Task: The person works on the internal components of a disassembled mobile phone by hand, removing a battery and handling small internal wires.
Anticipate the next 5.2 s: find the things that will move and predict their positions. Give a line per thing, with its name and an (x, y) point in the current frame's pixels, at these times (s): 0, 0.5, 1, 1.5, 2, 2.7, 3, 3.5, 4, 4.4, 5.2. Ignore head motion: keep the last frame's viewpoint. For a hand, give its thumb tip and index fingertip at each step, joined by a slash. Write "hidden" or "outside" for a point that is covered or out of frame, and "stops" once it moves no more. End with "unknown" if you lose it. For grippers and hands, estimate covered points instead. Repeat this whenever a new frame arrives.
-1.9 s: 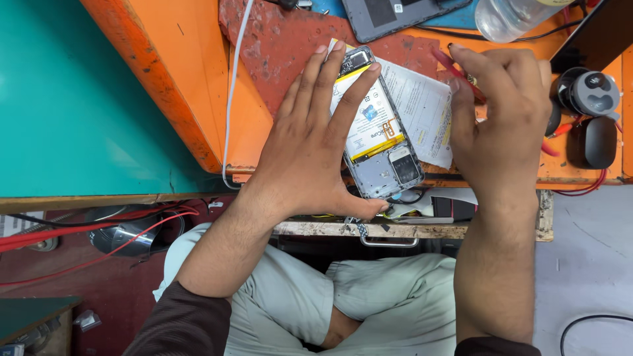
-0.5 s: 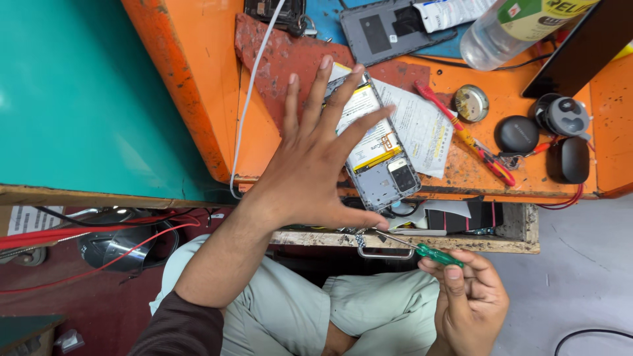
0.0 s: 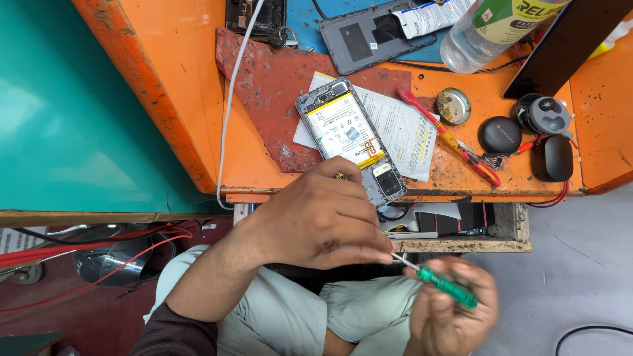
green-handled screwdriver: (427, 275) (443, 243) (437, 230) hidden hidden hidden (433, 226) (430, 227) (428, 228) (426, 229) (442, 190)
left hand: (383, 265)/(380, 252) (384, 231)/(377, 140) (362, 229)/(341, 97) (362, 222)/(339, 97) (361, 223)/(342, 101) (362, 223)/(339, 101) (362, 222)/(337, 98) (360, 223)/(339, 100) (359, 222)/(337, 100) (359, 220)/(338, 100) (360, 220)/(337, 93)
right hand: (444, 293)/(458, 268) (429, 231)/(432, 207) (419, 217)/(416, 187) (413, 215)/(410, 189) (411, 215)/(404, 187) (407, 201)/(400, 172) (417, 216)/(415, 186) (410, 216)/(403, 184) (414, 219)/(408, 188) (412, 212)/(412, 186) (411, 183)/(446, 152)

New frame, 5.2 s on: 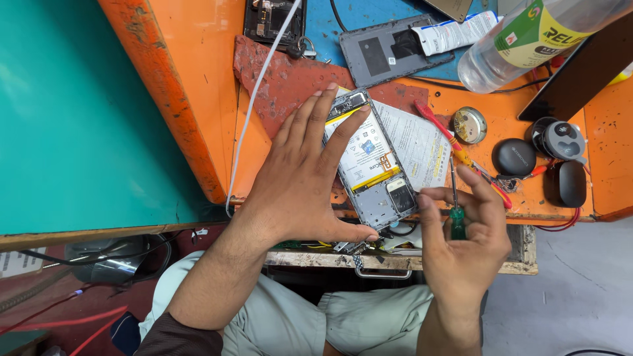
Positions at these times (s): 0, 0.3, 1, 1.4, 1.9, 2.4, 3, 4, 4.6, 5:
green-handled screwdriver: (457, 212) (442, 204) (432, 206) (464, 235) (444, 237) (440, 248) (417, 275) (408, 280) (395, 279) (395, 278)
left hand: (372, 236)/(360, 107) (370, 236)/(361, 107) (370, 236)/(360, 106) (370, 236)/(362, 106) (373, 227)/(361, 100) (376, 224)/(369, 106) (377, 226)/(369, 111) (423, 312)/(425, 285) (417, 310)/(425, 301) (413, 308)/(420, 298)
right hand: (425, 201)/(463, 173) (417, 196)/(449, 148) (421, 206)/(447, 174) (451, 222)/(452, 211) (429, 224)/(434, 206) (453, 256)/(440, 235) (470, 292)/(412, 266) (438, 292)/(393, 230) (427, 304)/(389, 265) (429, 304)/(386, 257)

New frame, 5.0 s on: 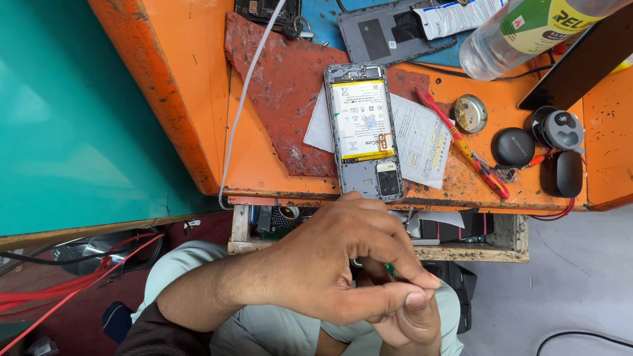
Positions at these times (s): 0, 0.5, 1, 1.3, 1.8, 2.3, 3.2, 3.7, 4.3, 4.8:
opened phone with white battery: (363, 133) (363, 133) (363, 133) (363, 133) (363, 133) (363, 133) (361, 118) (360, 109) (387, 105) (375, 104)
green-handled screwdriver: (391, 268) (411, 244) (420, 243) (426, 250) (436, 261) (444, 270) (342, 242) (357, 232) (361, 230) (371, 228)
worn drawer with metal handle: (376, 252) (376, 252) (376, 252) (376, 252) (376, 252) (376, 252) (395, 278) (405, 288) (386, 289) (387, 286)
left hand: (409, 301)/(416, 291) (401, 300)/(404, 284) (394, 287)/(406, 278) (415, 317)/(412, 291) (443, 324)/(478, 311) (391, 222)/(386, 116) (398, 207)/(403, 159) (396, 201)/(396, 160) (403, 225)/(411, 167) (349, 91)/(328, 47)
right hand: (424, 295)/(382, 247) (417, 290)/(394, 246) (416, 281)/(408, 249) (439, 272)/(420, 260) (505, 354)/(493, 311) (429, 296)/(448, 253) (342, 242)/(345, 236) (348, 243)/(360, 238) (353, 247)/(365, 242) (360, 242)/(367, 235)

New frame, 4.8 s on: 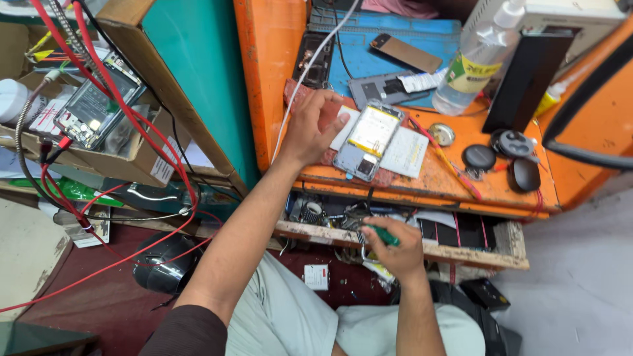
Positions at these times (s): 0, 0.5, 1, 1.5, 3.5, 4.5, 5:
opened phone with white battery: (369, 140) (369, 140) (369, 140) (369, 140) (369, 140) (370, 152) (371, 156)
green-handled screwdriver: (376, 230) (387, 219) (374, 219) (341, 201) (324, 213) stops
red and yellow toothbrush: (443, 158) (443, 158) (443, 158) (443, 158) hidden (410, 185) (394, 201)
worn drawer with metal handle: (381, 243) (378, 244) (373, 239) (380, 223) (383, 244) stops
left hand: (348, 117)/(339, 101) (349, 123)/(333, 113) (351, 125)/(340, 114) (354, 113)/(347, 100) unknown
right hand: (364, 227)/(369, 222) (369, 214)/(372, 214) (362, 219)/(369, 214) (345, 208)/(352, 197) (438, 158)/(440, 148) (402, 179)/(403, 167) (379, 189)/(387, 186)

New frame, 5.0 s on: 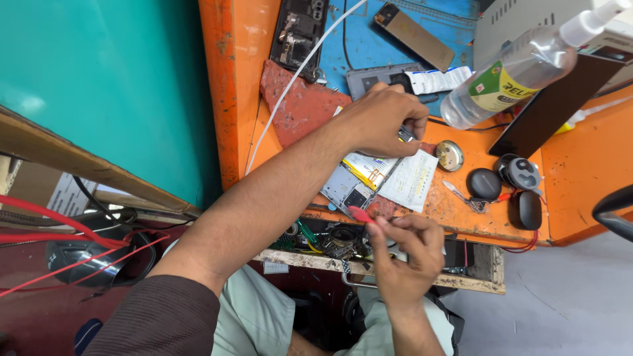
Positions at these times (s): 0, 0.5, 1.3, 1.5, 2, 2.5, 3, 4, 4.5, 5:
opened phone with white battery: (366, 170) (366, 172) (360, 173) (359, 173) (351, 175) (351, 176) (352, 177) (355, 173) stops
red and yellow toothbrush: (394, 242) (401, 237) (392, 247) (418, 246) (403, 275) (403, 283) (399, 282) (387, 241) (392, 247) (399, 250)
right hand: (377, 224)/(387, 222) (375, 219)/(386, 222) (372, 222)/(381, 221) (393, 230)/(396, 227) (425, 257)/(402, 257) (423, 270)/(399, 271) (418, 269)/(400, 266) (369, 218)/(378, 214) (375, 221)/(384, 221) (376, 219)/(385, 217)

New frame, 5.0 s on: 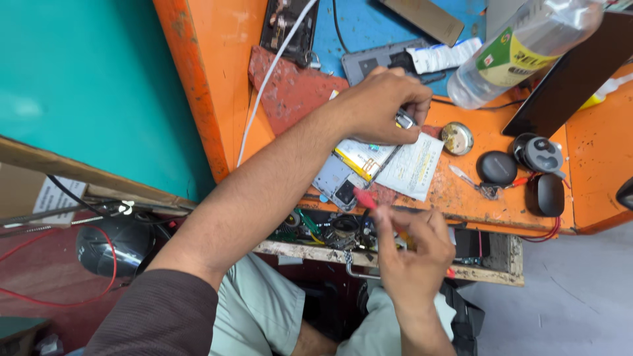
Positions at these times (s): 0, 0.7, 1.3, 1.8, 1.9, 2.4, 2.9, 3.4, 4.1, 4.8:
red and yellow toothbrush: (405, 239) (476, 173) (464, 173) stops
metal tweezers: hidden hidden hidden (403, 261) (412, 260) (405, 229) (400, 223) (398, 222) (401, 224) (406, 230)
left hand: (413, 135)/(411, 121) (416, 124)/(412, 113) (410, 122)/(411, 108) (414, 126)/(414, 114) (414, 127)/(414, 115) (410, 121)/(415, 112) stops
right hand: (381, 207)/(391, 205) (476, 183)/(475, 172) (423, 263)/(424, 250) (407, 269)/(409, 256) (414, 267)/(412, 253) (392, 219)/(397, 209) (387, 215)/(390, 201) (385, 211)/(390, 198) (387, 213)/(389, 196) (394, 219)/(400, 212)

